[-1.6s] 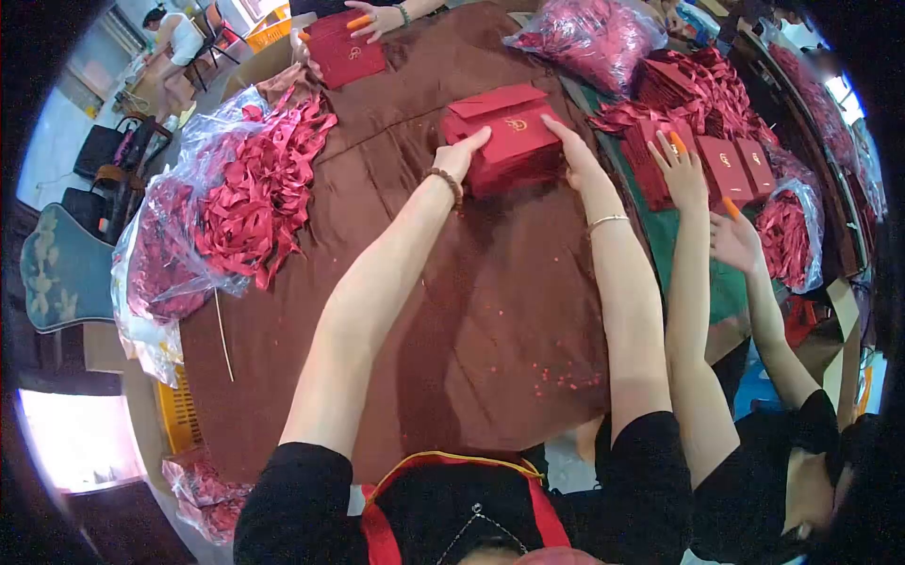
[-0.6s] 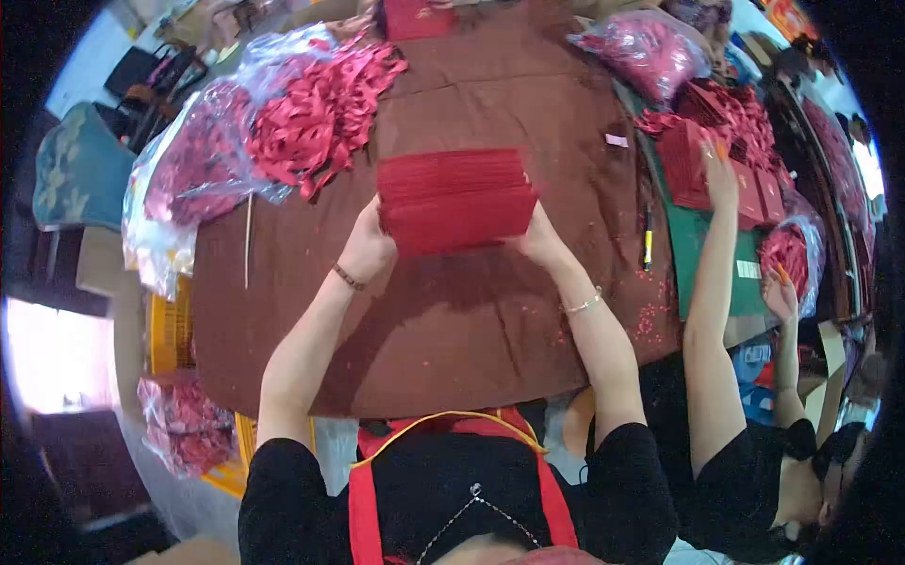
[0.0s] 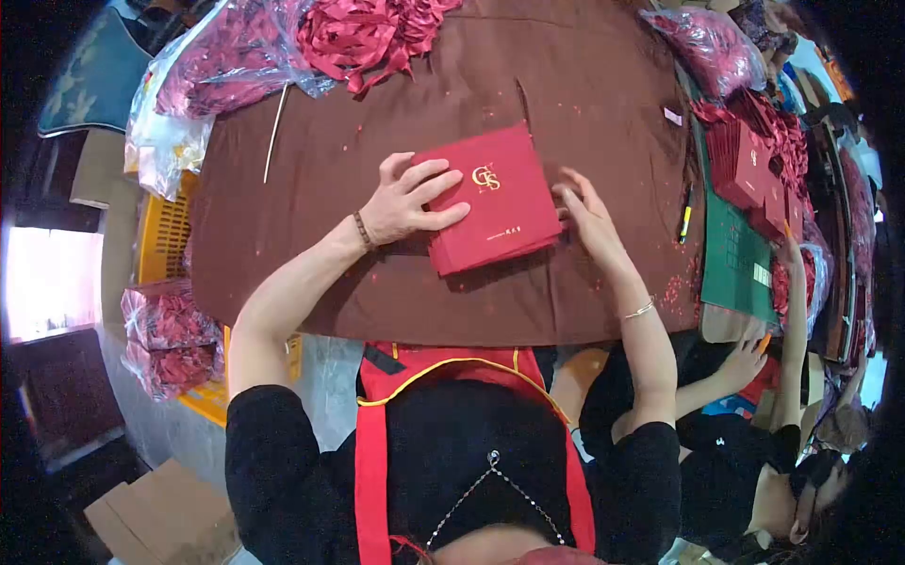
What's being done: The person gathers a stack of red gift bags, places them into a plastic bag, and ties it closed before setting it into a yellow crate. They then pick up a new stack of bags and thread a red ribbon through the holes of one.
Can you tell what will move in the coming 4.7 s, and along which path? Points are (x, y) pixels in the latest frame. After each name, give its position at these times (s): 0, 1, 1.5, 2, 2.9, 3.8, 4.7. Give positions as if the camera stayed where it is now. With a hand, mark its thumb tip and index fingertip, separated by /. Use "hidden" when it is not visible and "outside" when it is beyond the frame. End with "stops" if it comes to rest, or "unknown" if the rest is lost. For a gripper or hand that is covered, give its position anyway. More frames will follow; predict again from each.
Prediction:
stack of red gift bags: (488, 201) (506, 188) (488, 195) (477, 197) (472, 200) (479, 194) (480, 194)
pile of red ribbons: (375, 31) (375, 31) (375, 31) (375, 31) (375, 31) (390, 17) (404, 38)
left hand: (438, 212)/(464, 212) (457, 169)/(438, 144) (443, 184)/(426, 156) (384, 100)/(376, 79) (356, 69)/(349, 42) (336, 38)/(340, 36) (413, 16)/(401, 13)
right hand: (563, 189)/(559, 167) (533, 207)/(547, 187) (489, 168)/(512, 106) (462, 184)/(481, 132) (444, 191)/(460, 143) (452, 194)/(464, 143) (453, 195)/(465, 143)

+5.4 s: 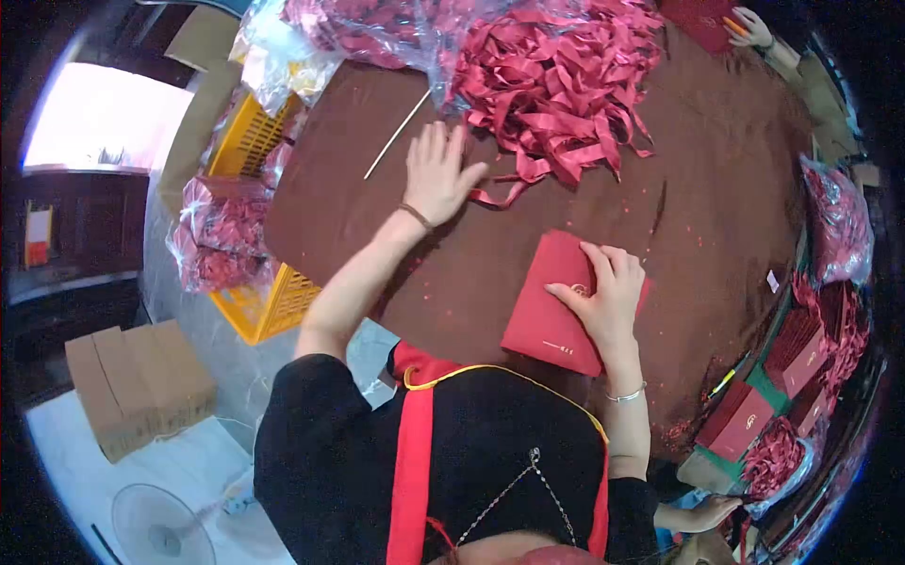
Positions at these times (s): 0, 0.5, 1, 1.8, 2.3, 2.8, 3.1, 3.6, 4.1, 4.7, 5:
stack of red gift bags: (568, 304) (572, 314) (583, 316) (569, 319) (595, 325) (613, 315) stops
red gift bag with gold logo: hidden hidden hidden hidden (577, 315) (575, 323) (573, 328) (570, 332) (566, 340) (556, 356) (553, 356)
red satin ribbon: (495, 201) (484, 198) (463, 187) (400, 241) (447, 243) (457, 242) (459, 242) (464, 242) (485, 242) (488, 241) (517, 305)
left hand: (477, 165)/(455, 124) (466, 157)/(448, 125) (527, 213)/(516, 203) (487, 226)/(471, 219) (544, 266)/(544, 258) (561, 271)/(559, 267) (567, 274)/(561, 270) (567, 274)/(563, 271) (566, 303)/(569, 294) (556, 315)/(559, 302) (557, 288)/(552, 281)
right hand: (557, 288)/(588, 246) (555, 289)/(589, 250) (557, 288)/(590, 250) (554, 287)/(587, 249) (580, 284)/(605, 262) (598, 272)/(593, 267) (594, 279)/(589, 268) (584, 291)/(585, 271) (586, 300)/(583, 280) (575, 323)/(574, 301) (569, 324)/(573, 304)

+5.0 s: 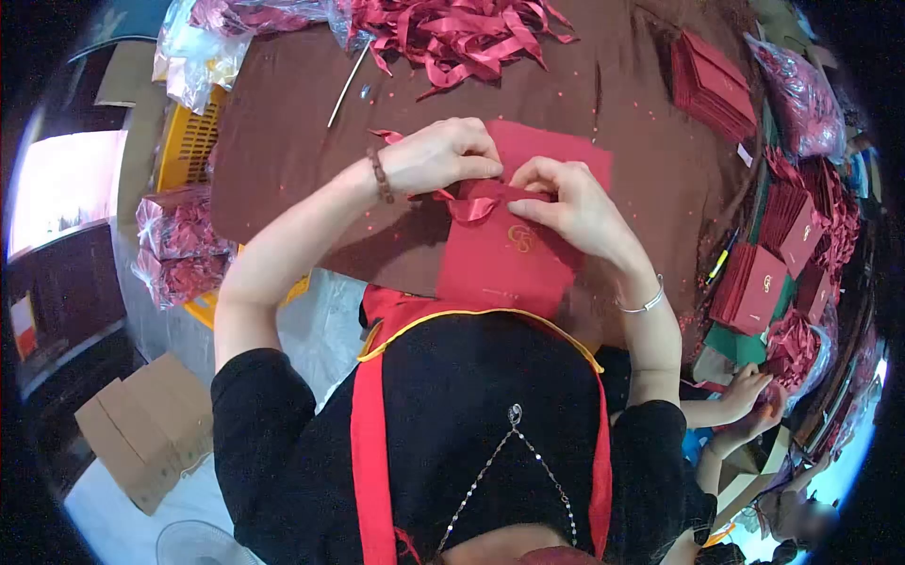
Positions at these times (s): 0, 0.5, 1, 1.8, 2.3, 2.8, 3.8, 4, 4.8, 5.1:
red gift bag with gold logo: (511, 249) (514, 241) (515, 243) (513, 239) (507, 242) (499, 256) (494, 247) stops
red satin ribbon: (460, 206) (441, 196) (440, 208) (443, 211) (476, 195) (463, 204) (427, 188) (405, 171) (377, 185) (437, 167)
left hand: (493, 172)/(489, 169) (492, 178)/(486, 176) (471, 191)/(481, 190) (487, 179)/(483, 176) (489, 166)/(490, 155) (476, 188)/(472, 181) (389, 169)/(396, 159) (353, 163)/(349, 153) (277, 230)/(284, 190) (389, 193)/(412, 114)
right hand: (517, 207)/(517, 186) (513, 196)/(514, 182) (509, 200)/(513, 184) (510, 203)/(511, 185) (503, 204)/(505, 183) (541, 230)/(546, 195) (541, 209)/(544, 196) stops

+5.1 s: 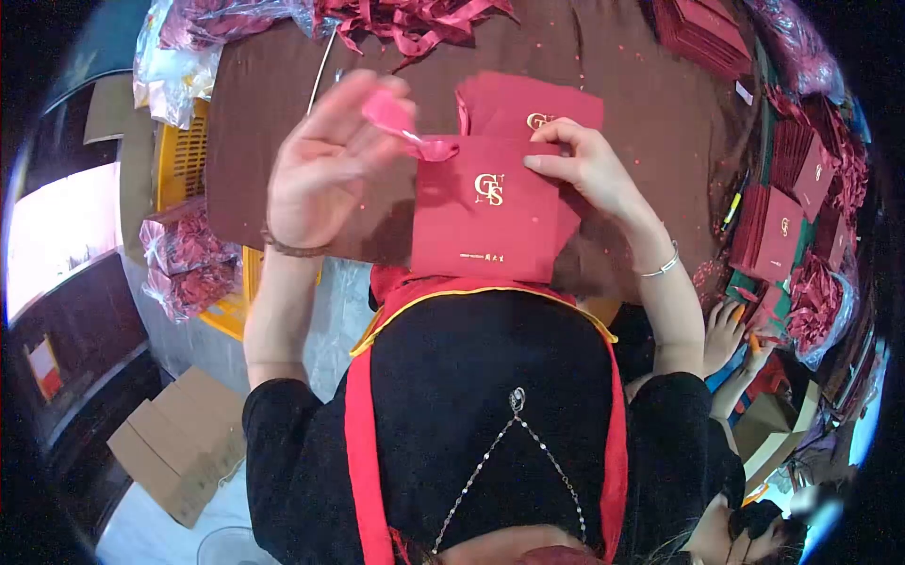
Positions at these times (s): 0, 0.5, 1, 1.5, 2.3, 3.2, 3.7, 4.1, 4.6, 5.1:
red gift bag with gold logo: (486, 206) (487, 207) (485, 215) (481, 217) (475, 227) (477, 227) (480, 233) (475, 235) stops
red satin ribbon: (403, 127) (455, 169) (465, 168) (494, 173) (478, 186) (382, 198) (383, 198) (379, 198) (381, 202) (383, 206)
left hand: (356, 161)/(369, 80) (458, 205)/(452, 195) (487, 186)/(475, 178) (496, 178)/(486, 176) (477, 192)/(481, 179) (481, 182)/(478, 177) (488, 189)/(489, 187) stops
right hand: (530, 163)/(535, 150) (529, 166)/(536, 151) (534, 157)/(532, 160) (528, 163)/(525, 160) (524, 186)/(524, 170) (521, 184)/(521, 173) (526, 194)/(526, 188) (522, 190)/(514, 182) (519, 189)/(512, 179) (522, 205)/(510, 182)

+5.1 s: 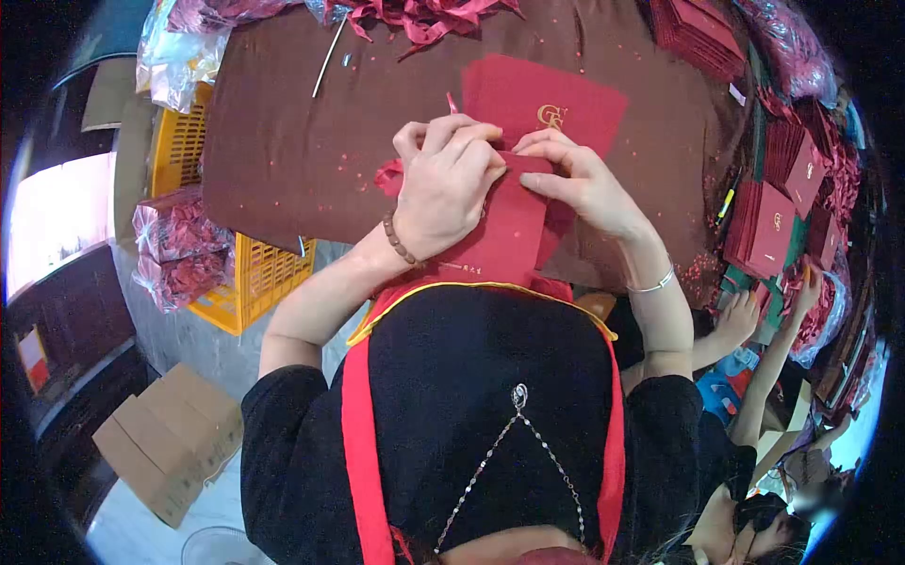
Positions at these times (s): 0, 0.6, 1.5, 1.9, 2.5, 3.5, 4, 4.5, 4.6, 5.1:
red gift bag with gold logo: (477, 218) (479, 219) (470, 220) (458, 226) (451, 228) (447, 213) (437, 174) (476, 210) (473, 192) (500, 200)
red satin ribbon: (390, 177) (394, 177) (394, 180) (468, 197) (397, 187) (474, 96) (466, 108) (523, 79) (535, 56) (493, 106)
left hand: (495, 169)/(496, 160) (499, 173)/(500, 168) (491, 184)/(501, 174) (474, 155)/(469, 154) (489, 168)/(480, 178) (461, 34)/(461, 42) (371, 103)/(394, 92) (474, 186)/(517, 169) (465, 182)/(525, 178) (450, 142)/(460, 122)
right hand: (527, 183)/(516, 162) (524, 181)/(526, 170) (519, 189)/(519, 163) (512, 197)/(510, 171) (501, 194)/(507, 163) (495, 218)/(501, 167) (497, 180)/(509, 111) (544, 150)/(571, 107) (558, 150)/(579, 97) (563, 180)/(574, 166)

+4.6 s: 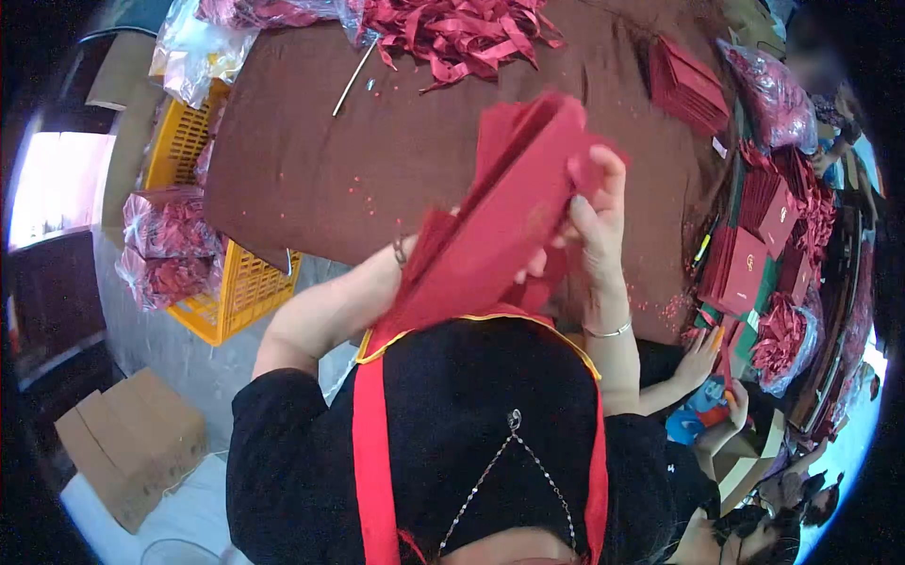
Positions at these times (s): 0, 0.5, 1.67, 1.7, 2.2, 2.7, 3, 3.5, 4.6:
red gift bag with gold logo: (495, 226) (513, 236) (517, 251) (518, 249) (513, 245) (521, 237) (517, 239) (512, 242) (509, 251)
red satin ribbon: (563, 113) (517, 151) (511, 154) (511, 153) (505, 147) (511, 147) (512, 149) (505, 150) (511, 166)
red satin ribbon: hidden hidden (440, 78) (441, 78) (393, 105) (408, 198) (467, 191) hidden (415, 202)
left hand: (491, 216)/(540, 217) (477, 178)/(485, 161) (433, 91)/(424, 87) (432, 93)/(425, 89) (338, 150)/(358, 124) (364, 117)/(392, 106) (484, 196)/(490, 183) (499, 191)/(507, 182) (506, 198)/(510, 158)
right hand: (572, 196)/(592, 151) (575, 221)/(586, 210) (540, 205)/(552, 186) (540, 206)/(552, 186) (538, 200)/(536, 181) (534, 208)/(541, 184) (539, 203)/(536, 188) (535, 207)/(526, 189) (532, 220)/(520, 191)

